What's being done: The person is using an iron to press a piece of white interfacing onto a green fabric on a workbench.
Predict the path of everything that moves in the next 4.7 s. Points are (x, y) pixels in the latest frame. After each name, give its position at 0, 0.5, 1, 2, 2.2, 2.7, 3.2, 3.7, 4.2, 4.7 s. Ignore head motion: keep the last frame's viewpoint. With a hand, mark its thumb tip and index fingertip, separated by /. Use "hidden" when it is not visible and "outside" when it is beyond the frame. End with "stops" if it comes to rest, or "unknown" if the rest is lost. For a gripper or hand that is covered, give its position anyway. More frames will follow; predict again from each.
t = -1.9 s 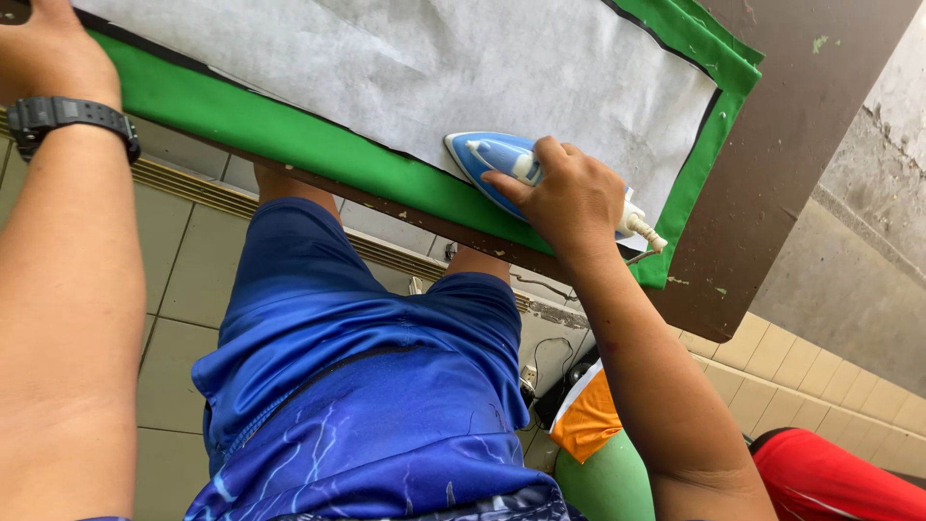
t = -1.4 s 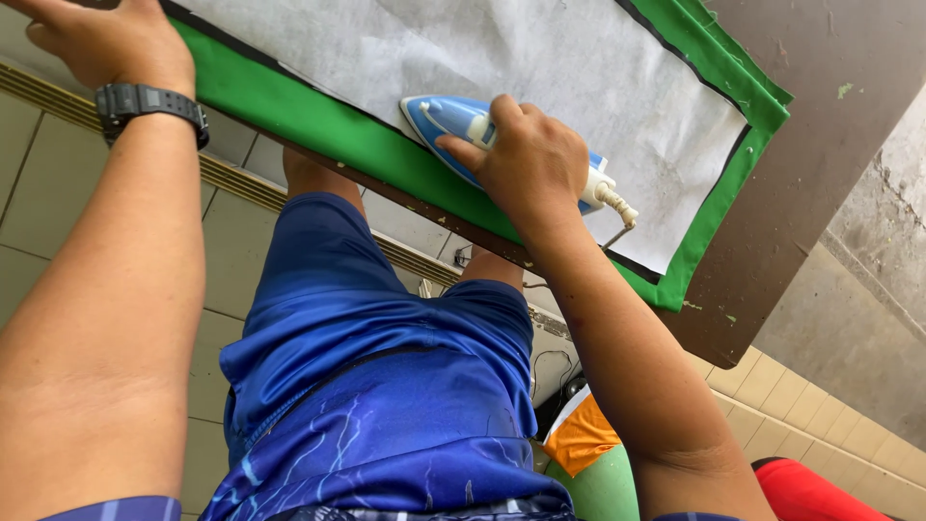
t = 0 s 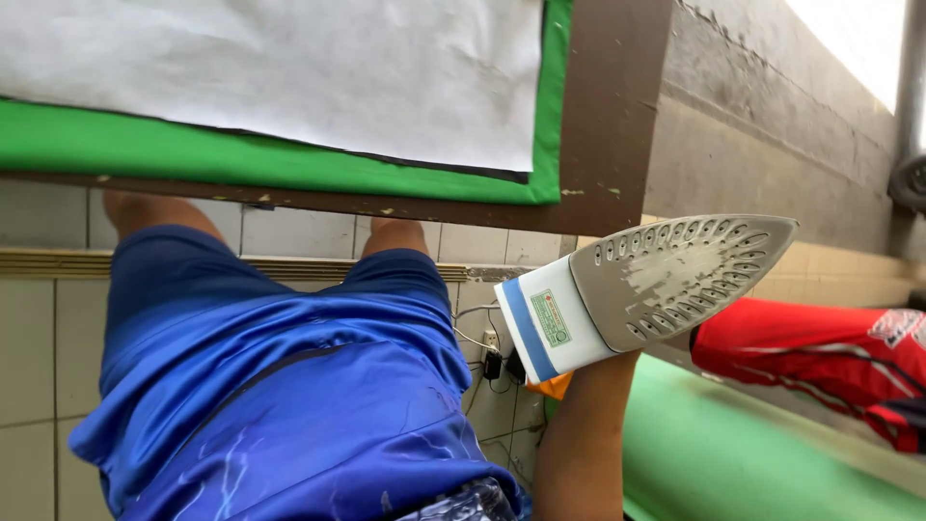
blue and white clothes iron: (637, 289) (655, 335) (552, 190) (476, 30) (480, 0) outside outside (496, 47) (506, 6) (509, 36)
right hand: (717, 277)/(686, 226) (723, 301)/(698, 241) (561, 185)/(579, 166) (433, 9)/outside outside outside outside (452, 10)/(490, 9) outside outside

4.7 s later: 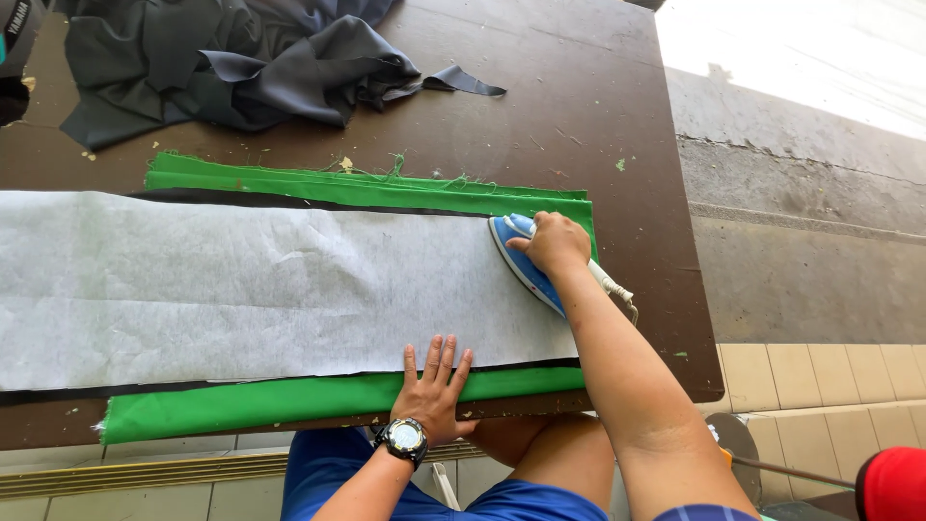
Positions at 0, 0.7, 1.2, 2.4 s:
blue and white clothes iron: (544, 263) (559, 289) (584, 249) (592, 252)
right hand: (508, 243)/(539, 236) (529, 267)/(554, 255) (546, 226)/(579, 214) (552, 227)/(590, 220)

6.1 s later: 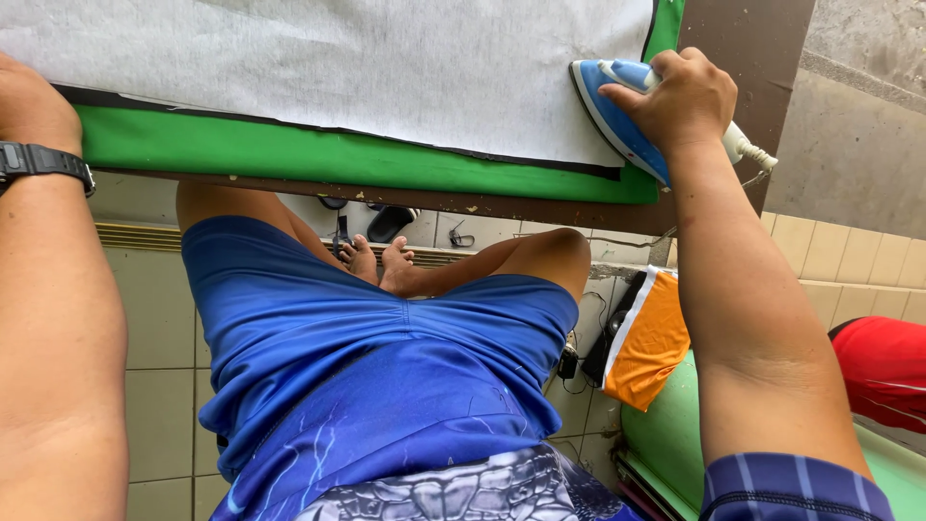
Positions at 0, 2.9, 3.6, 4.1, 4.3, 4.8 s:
blue and white clothes iron: (651, 119) (532, 140) (633, 163) (606, 161) (591, 161) (592, 124)
right hand: (600, 87)/(656, 83) (468, 153)/(514, 119) (577, 172)/(622, 143) (547, 172)/(590, 143) (529, 174)/(575, 147) (532, 116)/(590, 98)

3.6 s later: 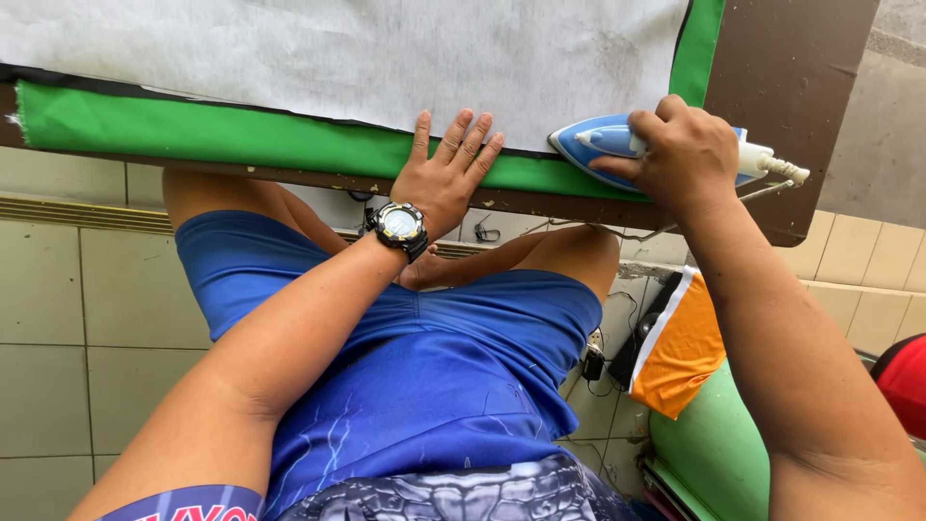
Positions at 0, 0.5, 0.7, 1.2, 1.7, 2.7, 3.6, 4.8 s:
blue and white clothes iron: (654, 153) (623, 152) (606, 152) (609, 111) (597, 125) (616, 89) (660, 98) (641, 88)
left hand: (465, 167)/(502, 135) (472, 173)/(490, 142) (469, 176)/(487, 142) (469, 175)/(485, 142) (467, 179)/(484, 141) (468, 182)/(485, 143) (464, 182)/(483, 141) (467, 176)/(491, 135)
right hand: (593, 163)/(642, 132) (558, 164)/(606, 132) (539, 165)/(589, 136) (544, 103)/(607, 84) (533, 129)/(589, 100) (552, 83)/(616, 59) (598, 87)/(658, 66) (577, 69)/(641, 51)

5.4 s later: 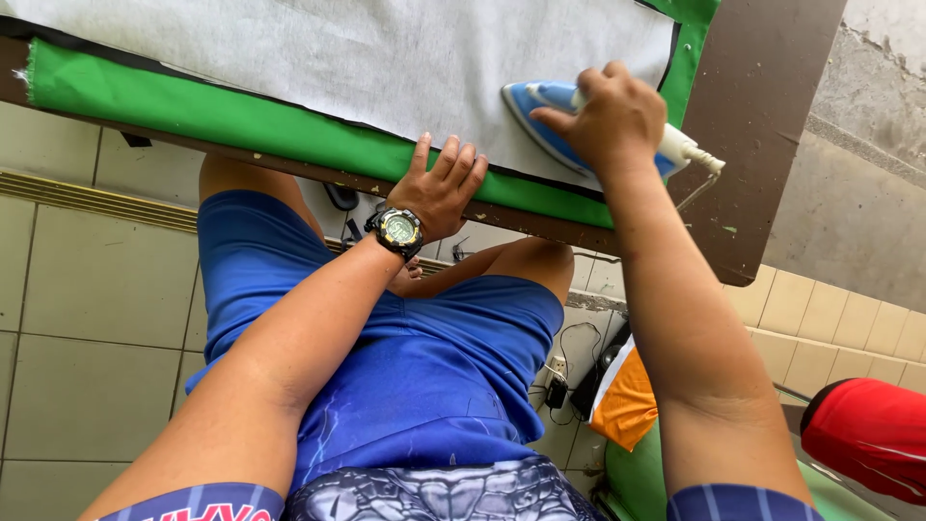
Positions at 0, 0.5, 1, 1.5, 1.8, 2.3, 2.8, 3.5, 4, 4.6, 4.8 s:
blue and white clothes iron: (590, 130) (544, 162) (510, 141) (466, 120) (477, 84) outside outside outside outside outside (545, 3)
left hand: (463, 197)/(483, 157) (334, 110)/(281, 60) (255, 70)/(188, 19) (256, 67)/(186, 15) (252, 67)/(183, 21) (240, 62)/(182, 21) (234, 61)/(181, 20) (241, 70)/(190, 24) stops
right hand: (531, 113)/(586, 100) (488, 159)/(536, 141) (452, 142)/(501, 120) (407, 126)/(456, 99) (414, 80)/(470, 56) outside outside outside outside outside outside

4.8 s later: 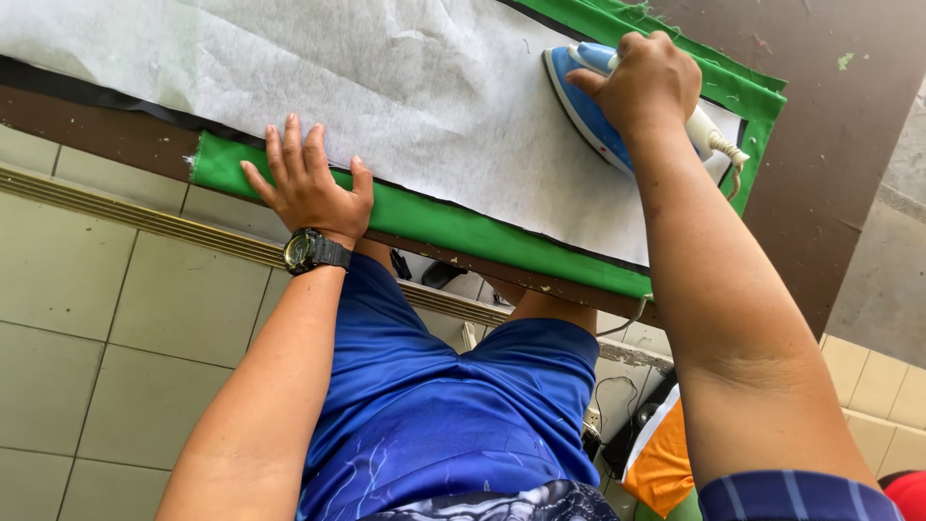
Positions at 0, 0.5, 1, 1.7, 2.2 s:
blue and white clothes iron: (622, 110) (637, 91) (643, 81) (645, 145) (644, 147)
right hand: (565, 71)/(623, 64) (577, 46)/(637, 44) (586, 39)/(644, 34) (591, 109)/(642, 109) (597, 110)/(641, 102)

